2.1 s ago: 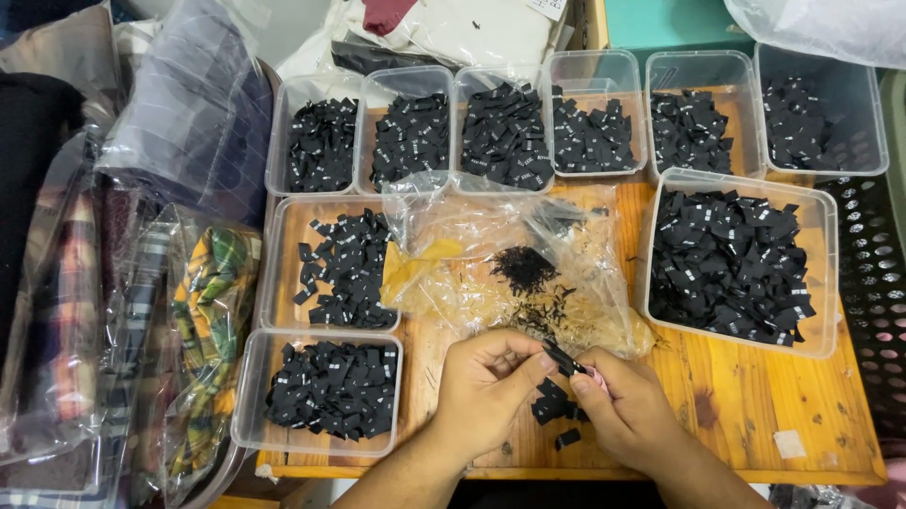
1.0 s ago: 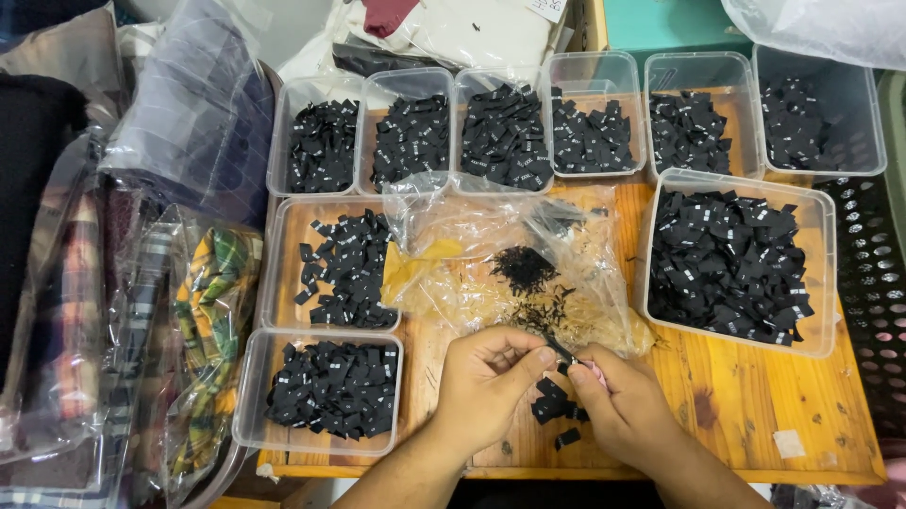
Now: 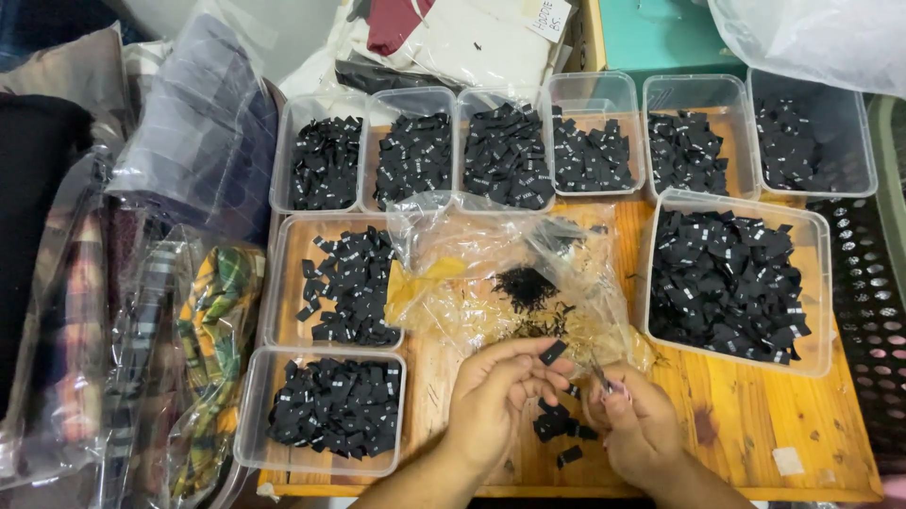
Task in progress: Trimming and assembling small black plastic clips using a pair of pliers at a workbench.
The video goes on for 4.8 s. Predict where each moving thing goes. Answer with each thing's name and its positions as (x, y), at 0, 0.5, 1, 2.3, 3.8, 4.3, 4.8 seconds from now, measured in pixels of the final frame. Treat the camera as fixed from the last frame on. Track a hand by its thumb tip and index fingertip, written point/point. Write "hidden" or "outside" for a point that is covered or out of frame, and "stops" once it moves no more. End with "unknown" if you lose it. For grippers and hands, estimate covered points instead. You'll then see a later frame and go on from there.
pink-handled thread snips: (606, 382) (644, 401) (648, 423) (658, 378) (638, 406) (631, 404) (619, 401)
left hand: (529, 364)/(554, 342) (558, 348)/(573, 332) (554, 355)/(558, 334) (323, 336)/(325, 320) (547, 421)/(558, 401) (550, 428)/(554, 427) (541, 387)/(547, 373)
right hand: (611, 395)/(588, 407) (645, 408)/(617, 403) (653, 432)/(621, 415) (656, 400)/(606, 392) (634, 424)/(612, 406) (629, 420)/(606, 404) (621, 415)/(596, 404)

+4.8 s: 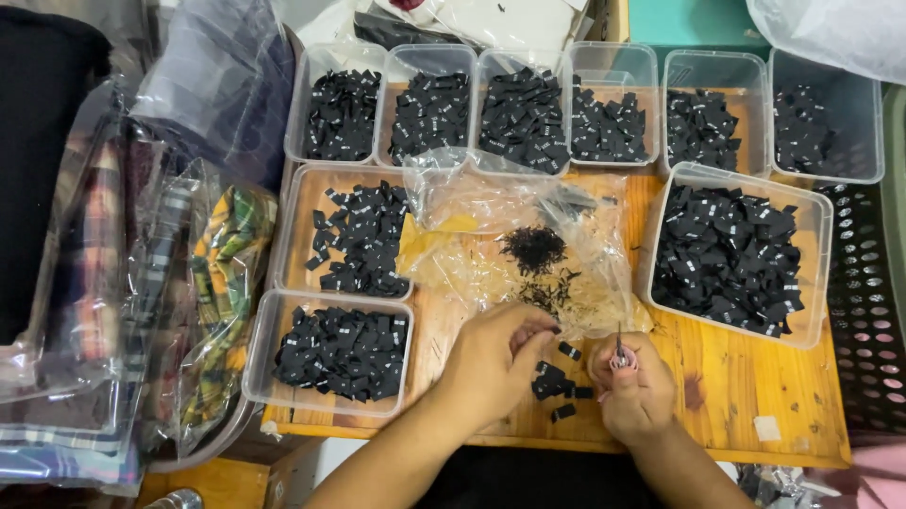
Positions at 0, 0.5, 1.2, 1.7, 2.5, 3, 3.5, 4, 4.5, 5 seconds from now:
pink-handled thread snips: (621, 356) (601, 310) (578, 324) (575, 331) (577, 327) stops
small black tag: (555, 331) (565, 284) (549, 287) (552, 297) stops
left hand: (549, 339)/(555, 327) (557, 296)/(565, 285) (543, 295)/(547, 284) (546, 299)/(552, 294) stops
right hand: (623, 368)/(599, 359) (596, 328)/(581, 326) (581, 336)/(569, 345) (576, 345)/(566, 343) (575, 334)/(568, 345) (575, 333)/(566, 348) (573, 335)/(568, 354) stops

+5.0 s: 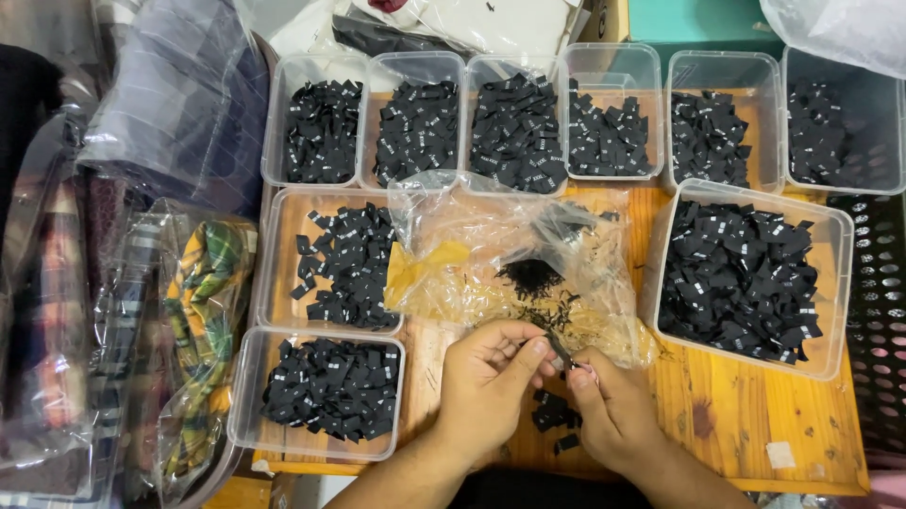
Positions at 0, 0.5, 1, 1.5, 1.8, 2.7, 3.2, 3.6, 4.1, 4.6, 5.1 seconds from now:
pink-handled thread snips: (569, 362) (571, 364) (572, 362) (575, 363) (587, 363) (587, 365) (582, 364) (578, 364) (570, 365) stops
left hand: (543, 344)/(548, 339) (543, 344)/(548, 340) (543, 344)/(547, 339) (548, 348)/(551, 343) (553, 347)/(554, 341) (541, 344)/(540, 334) (537, 342)/(539, 332) (538, 340)/(540, 319) (540, 340)/(541, 331) stops

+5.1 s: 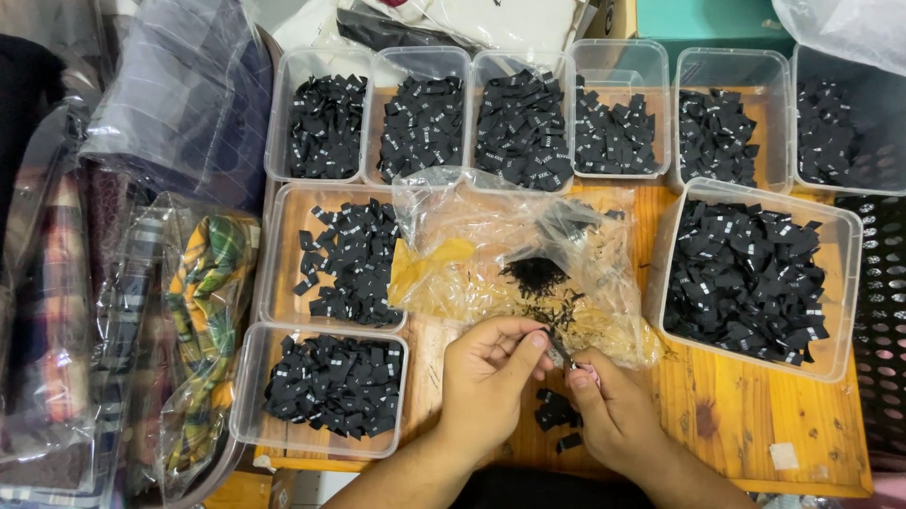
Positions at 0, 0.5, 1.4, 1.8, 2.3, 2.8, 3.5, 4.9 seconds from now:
pink-handled thread snips: (572, 363) (572, 363) (573, 362) (574, 363) (573, 363) (575, 364) (593, 363) (594, 376)
left hand: (542, 338)/(546, 331) (541, 340)/(546, 334) (548, 345)/(552, 344) (549, 344)/(553, 345) (548, 344)/(553, 345) (548, 345)/(553, 346) (509, 326)/(543, 321) (317, 398)/(311, 366)
right hand: (577, 374)/(567, 391) (576, 375)/(569, 390) (579, 374)/(571, 387) (579, 374)/(570, 386) (575, 374)/(570, 388) (576, 374)/(572, 391) (600, 373)/(582, 396) (596, 388)/(580, 395)

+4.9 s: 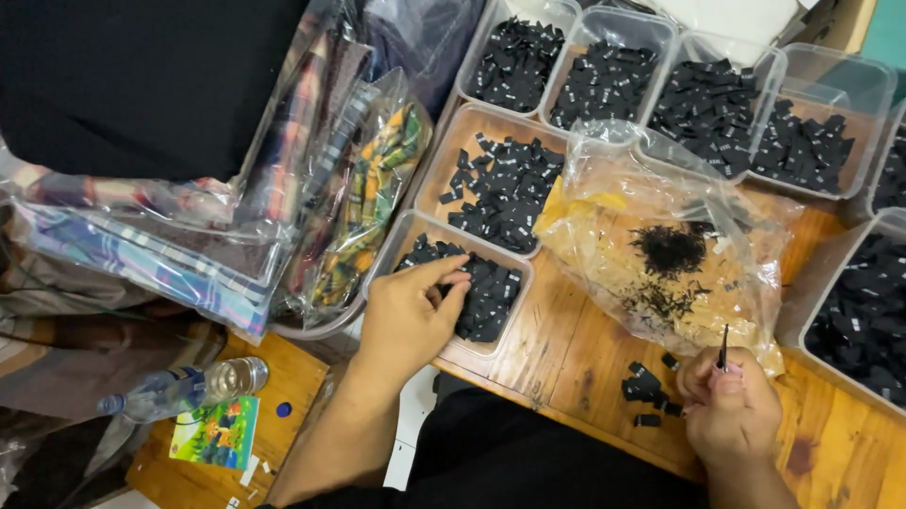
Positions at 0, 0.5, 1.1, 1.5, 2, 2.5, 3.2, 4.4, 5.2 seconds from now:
pink-handled thread snips: (723, 361) (734, 356) (737, 367) (738, 368) (738, 363) (730, 358) (714, 351) (702, 351) (697, 348)
small black tag: hidden hidden hidden hidden (681, 329) (719, 303) (702, 312) stops
left hand: (463, 284)/(466, 256) (599, 378)/(604, 371) (647, 375)/(654, 371) (652, 375)/(656, 376) (672, 334)/(689, 321) (709, 309)/(720, 294) (696, 321)/(693, 306) (696, 324)/(694, 293) (698, 321)/(693, 288)
right hand: (725, 370)/(696, 376) (738, 371)/(708, 376) (743, 376)/(707, 381) (745, 377)/(708, 381) (743, 373)/(706, 382) (732, 367)/(702, 381) (717, 361)/(688, 369) (705, 361)/(683, 365) (701, 358)/(680, 373)

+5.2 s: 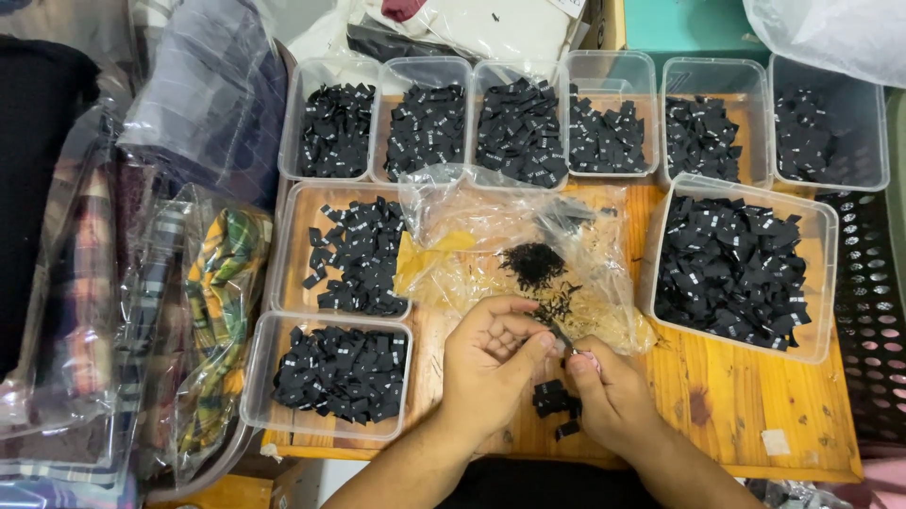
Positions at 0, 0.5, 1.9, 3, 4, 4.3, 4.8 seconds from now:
pink-handled thread snips: (573, 349) (599, 349) (609, 360) (575, 349) stops
small black tag: (555, 329) (562, 339) (572, 351) (554, 330) stops
left hand: (550, 336)/(537, 307) (557, 346)/(564, 333) (567, 361)/(568, 317) (549, 336)/(553, 327) (547, 338)/(550, 332) stops
right hand: (578, 359)/(568, 377) (603, 363)/(577, 362) (583, 360)/(581, 342) (581, 362)/(567, 365) (573, 364)/(564, 371) stops

